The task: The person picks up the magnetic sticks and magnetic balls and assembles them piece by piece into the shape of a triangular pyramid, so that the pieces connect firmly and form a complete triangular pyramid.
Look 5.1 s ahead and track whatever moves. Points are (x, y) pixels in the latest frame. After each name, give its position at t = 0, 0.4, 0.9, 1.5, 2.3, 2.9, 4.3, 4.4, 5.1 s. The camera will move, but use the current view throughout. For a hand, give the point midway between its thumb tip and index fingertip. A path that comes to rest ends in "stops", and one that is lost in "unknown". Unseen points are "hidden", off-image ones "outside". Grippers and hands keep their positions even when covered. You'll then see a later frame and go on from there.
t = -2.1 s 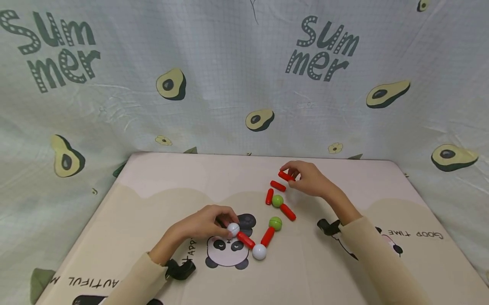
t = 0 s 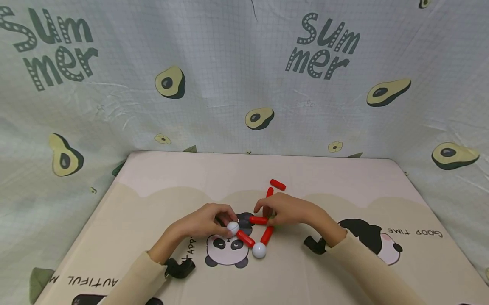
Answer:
white magnetic ball: (259, 251) (259, 251) (258, 250) (257, 250) (256, 252) (258, 253) (266, 243) stops
green magnetic ball: (274, 222) (273, 220) (274, 220) (271, 218) (267, 218) (264, 217) (256, 211) stops
red magnetic stick: (267, 236) (267, 235) (267, 234) (265, 233) (262, 235) (261, 234) (261, 226) stops
red magnetic stick: (258, 220) (258, 221) (259, 218) (256, 218) (251, 220) (249, 222) stops
right hand: (258, 220) (268, 219) (268, 221) (266, 220) (262, 220) (260, 218) (281, 194) (280, 193) (273, 182)

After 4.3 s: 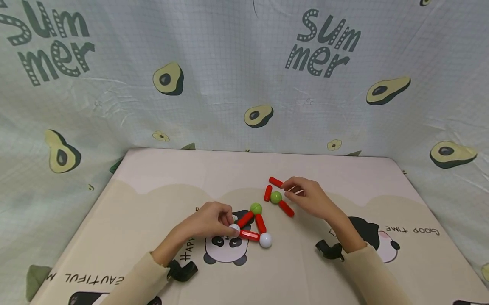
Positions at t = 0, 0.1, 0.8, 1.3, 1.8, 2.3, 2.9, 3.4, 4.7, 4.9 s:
red magnetic stick: (276, 182) (276, 182) (276, 182) (275, 181) (272, 174) (254, 193) (253, 209) stops
right hand: (281, 191) (280, 190) (272, 179) (273, 181) (267, 176) (252, 195) (250, 209) (252, 209) (263, 189) (264, 190)

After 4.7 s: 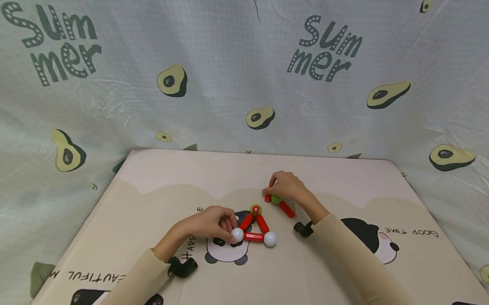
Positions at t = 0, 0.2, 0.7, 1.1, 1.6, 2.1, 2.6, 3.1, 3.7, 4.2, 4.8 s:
red magnetic stick: (269, 194) (269, 194) (268, 190) (268, 185) (275, 198) (270, 221) (266, 223) stops
right hand: (265, 190) (265, 191) (262, 186) (263, 181) (270, 196) (266, 219) (264, 223) (263, 224) (265, 223) (279, 204) (276, 195)

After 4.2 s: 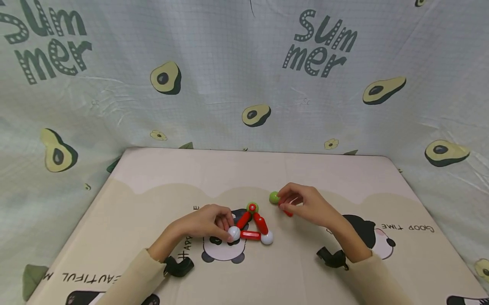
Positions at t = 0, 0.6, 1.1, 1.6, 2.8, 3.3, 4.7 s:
green magnetic ball: (274, 197) (274, 197) (275, 198) (275, 198) (284, 188) (281, 186) (250, 211)
red magnetic stick: (288, 212) (288, 212) (287, 209) (287, 211) (289, 206) (284, 204) (240, 224)
right hand: (276, 203) (272, 193) (271, 198) (271, 198) (280, 191) (276, 189) (244, 215)

